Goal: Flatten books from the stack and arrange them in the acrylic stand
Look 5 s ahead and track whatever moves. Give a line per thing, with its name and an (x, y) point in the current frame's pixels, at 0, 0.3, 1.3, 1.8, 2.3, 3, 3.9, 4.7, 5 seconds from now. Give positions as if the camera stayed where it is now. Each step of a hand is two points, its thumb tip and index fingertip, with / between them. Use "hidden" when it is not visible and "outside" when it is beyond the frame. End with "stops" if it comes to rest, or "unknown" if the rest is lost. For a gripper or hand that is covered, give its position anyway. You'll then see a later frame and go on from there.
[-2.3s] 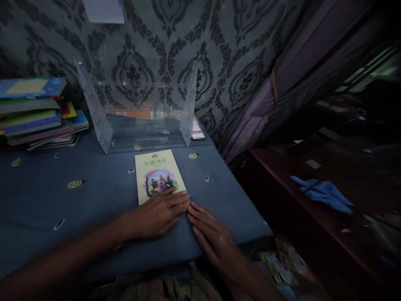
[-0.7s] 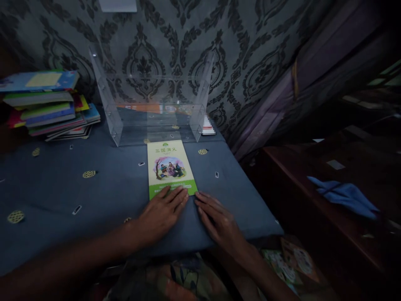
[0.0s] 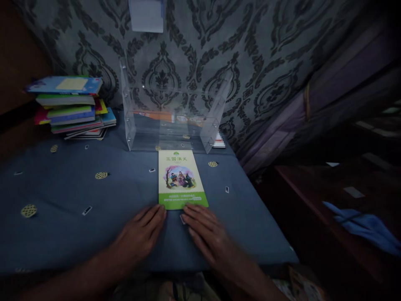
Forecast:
cream and green illustrated paperback book: (180, 177) (180, 177) (180, 177) (180, 177) (180, 177) (180, 177) (183, 174) (181, 186) (181, 185)
left hand: (151, 230)/(167, 216) (154, 229)/(165, 218) (149, 225)/(169, 215) (164, 200)/(172, 180) (205, 207)/(208, 180) (170, 167)/(166, 154) (169, 159)/(169, 155) (160, 203)/(176, 196) (160, 185)/(166, 169)
right hand: (191, 229)/(178, 216) (165, 227)/(155, 203) (177, 163)/(173, 154) (193, 161)/(187, 154) (194, 158)/(188, 152) (194, 165)/(190, 157) (196, 162)/(193, 164) (200, 181)/(188, 179) (180, 181)/(168, 172)

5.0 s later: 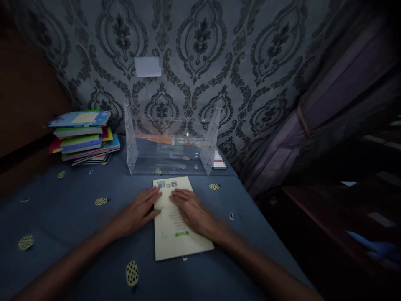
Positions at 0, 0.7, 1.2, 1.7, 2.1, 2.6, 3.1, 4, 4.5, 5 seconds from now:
cream and green illustrated paperback book: (179, 214) (179, 214) (179, 214) (179, 214) (179, 214) (179, 214) (179, 214) (172, 210) (174, 212) (172, 204)
left hand: (158, 212)/(164, 194) (161, 204)/(161, 187) (182, 208)/(186, 193) (200, 244)/(208, 229) (204, 259)/(214, 236) (205, 254)/(212, 239) (201, 254)/(203, 250) (192, 213)/(192, 210) (193, 209)/(191, 206) (197, 209)/(192, 203)
right hand: (179, 208)/(166, 198) (186, 189)/(181, 180) (188, 187)/(180, 179) (188, 186)/(180, 179) (188, 188)/(181, 180) (196, 204)/(186, 197) (200, 210)/(189, 204) (208, 189)/(201, 180) (210, 189)/(203, 180) (210, 194)/(202, 187)

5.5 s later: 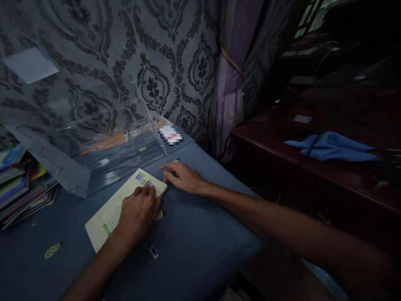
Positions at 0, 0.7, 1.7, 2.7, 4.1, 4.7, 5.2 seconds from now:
cream and green illustrated paperback book: (127, 209) (126, 209) (126, 208) (132, 217) (136, 203) stops
left hand: (157, 195)/(153, 194) (156, 194)/(153, 197) (154, 193)/(153, 196) (129, 209)/(129, 194) (154, 225)/(157, 215) (157, 226)/(157, 217) (145, 233)/(146, 218)
right hand: (165, 173)/(155, 169) (164, 173)/(154, 170) (162, 176)/(151, 173) (158, 185)/(151, 184) (156, 201)/(148, 202) (156, 221)/(148, 211) (160, 236)/(144, 210)

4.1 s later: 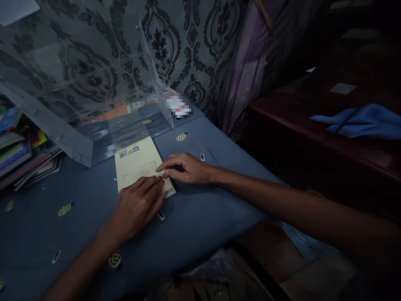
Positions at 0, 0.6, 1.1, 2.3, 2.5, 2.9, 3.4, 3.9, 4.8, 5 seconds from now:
left hand: (163, 192)/(166, 184) (167, 193)/(166, 186) (154, 200)/(154, 187) (167, 189)/(164, 171) (167, 195)/(167, 178) (164, 192)/(166, 182) (150, 171)/(156, 161) (131, 159)/(136, 150) (145, 196)/(144, 175) (150, 216)/(146, 189)
right hand: (164, 172)/(156, 172) (165, 190)/(156, 181) (169, 203)/(152, 179) (166, 164)/(165, 169) (166, 167)/(160, 170) (166, 173)/(160, 175) (166, 177)/(161, 180) (157, 166)/(148, 158) (165, 210)/(153, 184) (176, 239)/(157, 197)

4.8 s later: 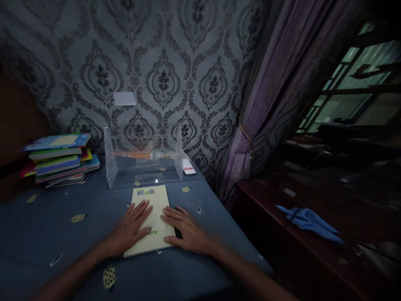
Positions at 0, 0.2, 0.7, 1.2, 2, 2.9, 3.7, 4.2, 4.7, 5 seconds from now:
cream and green illustrated paperback book: (150, 217) (150, 217) (150, 217) (150, 217) (148, 180) (156, 210) (152, 209) (151, 210) (151, 211) (141, 216)
left hand: (147, 228)/(153, 208) (147, 246)/(154, 218) (145, 258)/(154, 230) (138, 241)/(154, 226) (130, 181)/(132, 186) (141, 199)/(132, 216) (137, 197)/(132, 200) (136, 199)/(134, 198) (163, 188)/(158, 192) (164, 199)/(157, 196)
right hand: (164, 243)/(159, 218) (168, 271)/(160, 229) (167, 262)/(159, 231) (165, 247)/(158, 220) (160, 182)/(159, 184) (162, 199)/(165, 203) (165, 198)/(161, 200) (164, 190)/(159, 191) (167, 190)/(162, 191) (164, 199)/(164, 202)

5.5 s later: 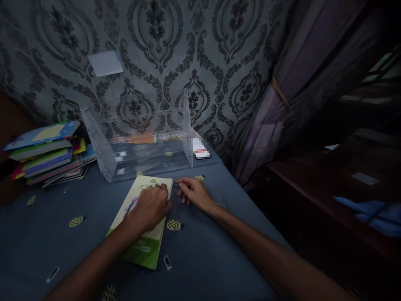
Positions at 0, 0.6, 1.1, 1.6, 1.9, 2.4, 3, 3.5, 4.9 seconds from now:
cream and green illustrated paperback book: (143, 217) (143, 216) (143, 216) (150, 205) stops
left hand: (166, 199)/(164, 195) (165, 196)/(163, 199) (147, 278)/(165, 221) (166, 241)/(170, 216) (165, 239)/(168, 218) (163, 237)/(167, 220) (154, 219)/(160, 202) (136, 187)/(140, 180) (130, 196)/(137, 189)
right hand: (178, 185)/(173, 184) (179, 187)/(170, 172) (177, 190)/(167, 181) (171, 184)/(163, 178) (171, 193)/(162, 187) (170, 211)/(163, 204) (167, 236)/(157, 209) (157, 226)/(151, 202) (159, 186)/(156, 177)

